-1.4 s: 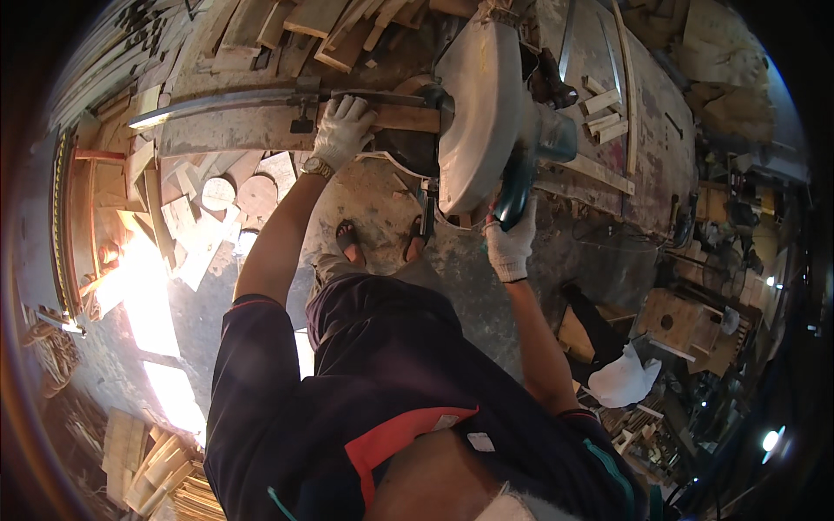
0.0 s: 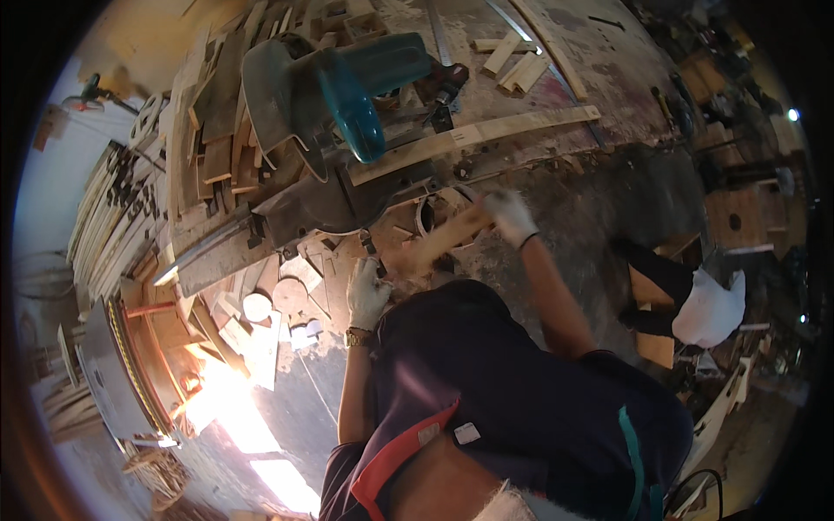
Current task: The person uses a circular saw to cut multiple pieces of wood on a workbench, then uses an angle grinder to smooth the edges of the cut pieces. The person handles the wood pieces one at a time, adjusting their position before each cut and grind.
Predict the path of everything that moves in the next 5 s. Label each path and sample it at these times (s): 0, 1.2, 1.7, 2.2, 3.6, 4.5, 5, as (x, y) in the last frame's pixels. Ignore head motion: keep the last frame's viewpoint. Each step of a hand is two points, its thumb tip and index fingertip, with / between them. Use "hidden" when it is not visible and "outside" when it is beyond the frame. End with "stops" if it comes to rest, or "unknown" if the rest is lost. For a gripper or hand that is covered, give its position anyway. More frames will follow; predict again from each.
miter saw head with teal handle: (332, 91) (332, 91) (332, 91) (336, 81) (384, 155) (338, 95) (332, 92)
pale wooden plank: (476, 134) (400, 155) (394, 158) (378, 167) (350, 183) (435, 145) (435, 145)
short cut wood piece: hidden hidden hidden hidden hidden (316, 217) (432, 217)
left hand: (388, 276)/(381, 257) (331, 239)/(312, 223) (309, 214)/(302, 209) (313, 213)/(305, 207) (318, 219)/(306, 212) (310, 246)/(293, 235) (372, 253)/(361, 241)
right hand: (485, 196)/(480, 197) (438, 143)/(434, 141) (432, 141)/(433, 149) (466, 52)/(467, 75) (425, 235)/(433, 217) (369, 103)/(371, 96) (468, 185)/(458, 190)

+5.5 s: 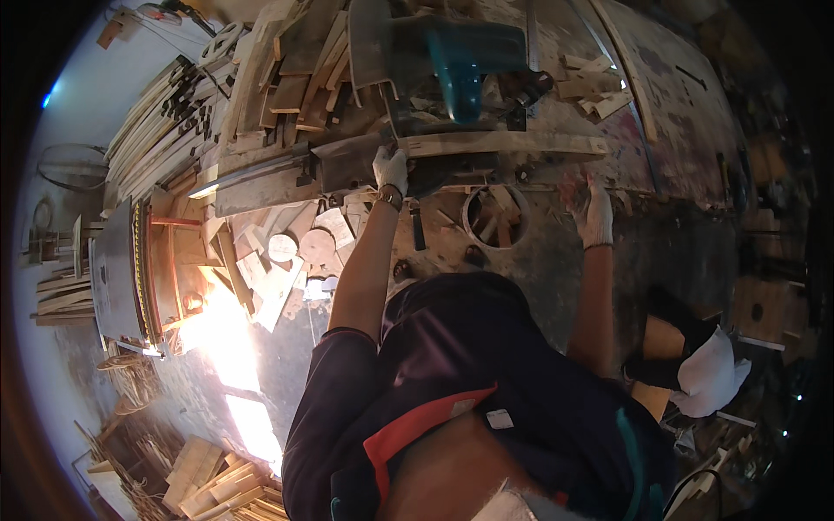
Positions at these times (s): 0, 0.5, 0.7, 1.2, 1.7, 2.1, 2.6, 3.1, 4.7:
miter saw head with teal handle: (430, 59) (430, 59) (430, 59) (433, 71) (446, 128) (441, 141) (437, 126) (422, 57) (442, 58)
pale wooden plank: (503, 142) (410, 152) (396, 154) (401, 150) (383, 151) (377, 144) (376, 144) (448, 142) (544, 189)
short cut wood piece: hidden hidden hidden hidden hidden hidden hidden (382, 180) (594, 91)
left hand: (398, 150)/(396, 145) (352, 173)/(339, 159) (382, 170)/(372, 157) (380, 167)/(373, 154) (381, 175)/(376, 159) (375, 179)/(371, 165) (372, 177)/(365, 162) (371, 198)/(364, 180) (420, 266)/(409, 244)
right hand: (593, 171)/(582, 166) (625, 155)/(619, 144) (544, 23)/(549, 7) (454, 66)/(468, 36) (469, 208)/(482, 178) (460, 223)/(479, 192) (450, 210)/(475, 174) (444, 88)/(453, 78) (549, 160)/(545, 161)

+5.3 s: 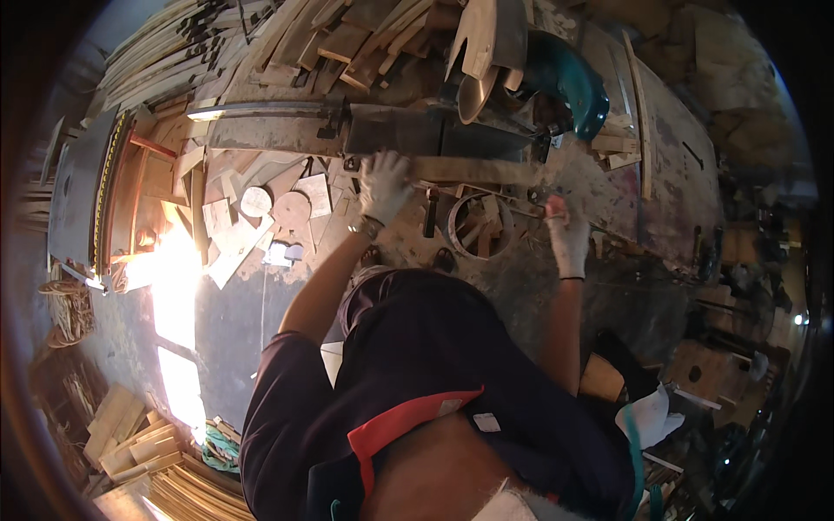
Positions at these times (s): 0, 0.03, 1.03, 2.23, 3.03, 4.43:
miter saw head with teal handle: (528, 68) (528, 68) (520, 75) (494, 141) (522, 64) (522, 64)
pale wooden plank: (456, 171) (448, 156) (419, 129) (415, 125) (474, 145) hidden
long pale wooden plank: (642, 115) (642, 115) (642, 115) (642, 115) (642, 115) (650, 131)
left hand: (417, 183)/(411, 158) (409, 169)/(402, 144) (399, 142)/(399, 131) (394, 152)/(395, 138) (385, 150)/(383, 124) (445, 183)/(450, 149)
right hand: (548, 205)/(548, 197) (564, 202)/(563, 194) (557, 104)/(574, 70) (480, 224)/(503, 197) (534, 128)/(519, 132) (641, 190)/(647, 204)

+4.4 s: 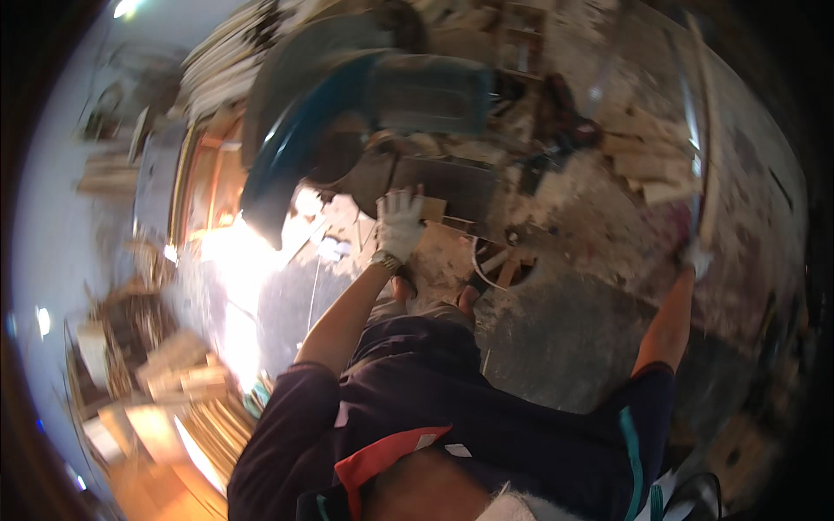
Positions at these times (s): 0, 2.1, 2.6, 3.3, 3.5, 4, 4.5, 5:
long pale wooden plank: (710, 150) (641, 265) (464, 351) (430, 293) (421, 276) (409, 264) (405, 259) (407, 235)
left hand: (420, 222)/(419, 186) (351, 308)/(357, 309) (462, 314)/(458, 279) (362, 278)/(356, 260) (367, 247)/(359, 240) (361, 253)/(363, 239) (358, 248)/(361, 237) (370, 211)/(360, 178)
right hand: (697, 232)/(704, 251) (616, 333)/(607, 329) (416, 330)/(411, 317) (594, 245)/(571, 226) (599, 265)/(581, 236) (590, 293)/(577, 260) (588, 293)/(571, 258) (571, 247)/(562, 241)

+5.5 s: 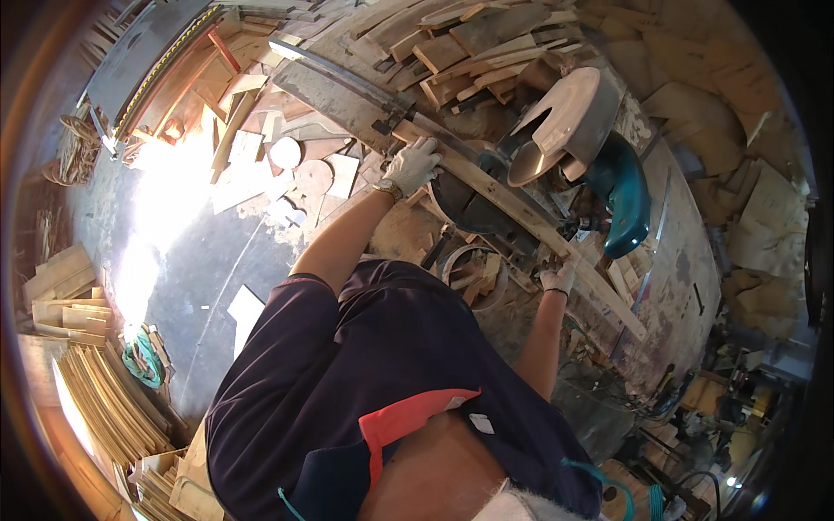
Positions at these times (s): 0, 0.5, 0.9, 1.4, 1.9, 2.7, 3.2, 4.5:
miter saw head with teal handle: (593, 154) (593, 154) (593, 154) (551, 198) (535, 214) (555, 182) (600, 162) (592, 172)
long pale wooden plank: (524, 215) (525, 216) (517, 204) (479, 168) (483, 156) (547, 216) (575, 251) (539, 224)
left hand: (440, 173)/(436, 160) (438, 171)/(434, 157) (448, 176)/(444, 163) (448, 184)/(445, 170) (438, 183)/(440, 167) (443, 182)/(441, 159) (396, 179)/(400, 173) (437, 172)/(446, 158)
right hand: (570, 256)/(565, 251) (558, 257)/(550, 266) (667, 181)/(669, 174) (523, 280)/(542, 266) (486, 289)/(506, 278) (543, 257)/(565, 236) (618, 182)/(633, 199) (616, 161)/(636, 176)

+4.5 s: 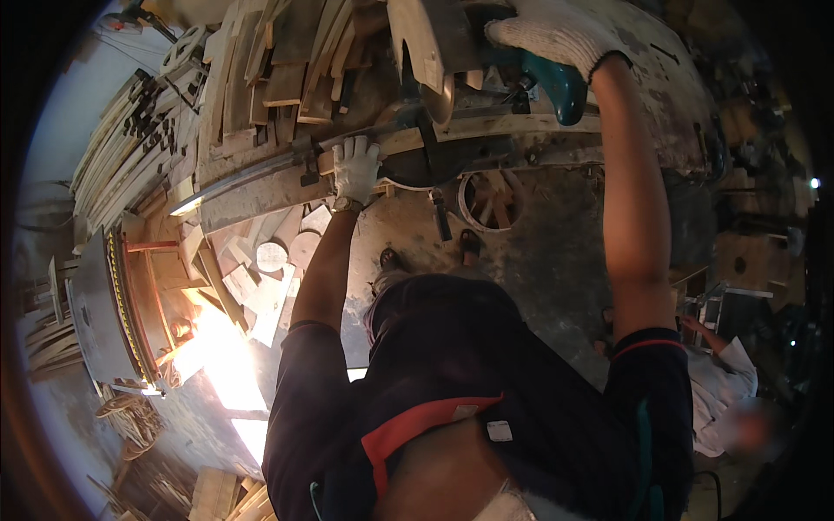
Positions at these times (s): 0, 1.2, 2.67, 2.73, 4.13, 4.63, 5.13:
miter saw head with teal handle: (482, 49) (480, 121) (476, 49) stops
long pale wooden plank: (489, 126) (415, 141) (542, 126) (542, 126) (455, 128) (459, 129) (475, 130)
left hand: (379, 163)/(373, 147) (386, 170)/(381, 159) (428, 241)/(422, 233) (438, 238)/(430, 230) (403, 246)/(387, 233) (365, 168)/(354, 153) (375, 164)/(369, 153)
right hand: (490, 26)/(518, 18) (503, 209)/(505, 183) (463, 225)/(452, 212) (459, 237)/(448, 224) (513, 130)/(504, 132) (629, 46)/(610, 37) (496, 28)/(505, 6)

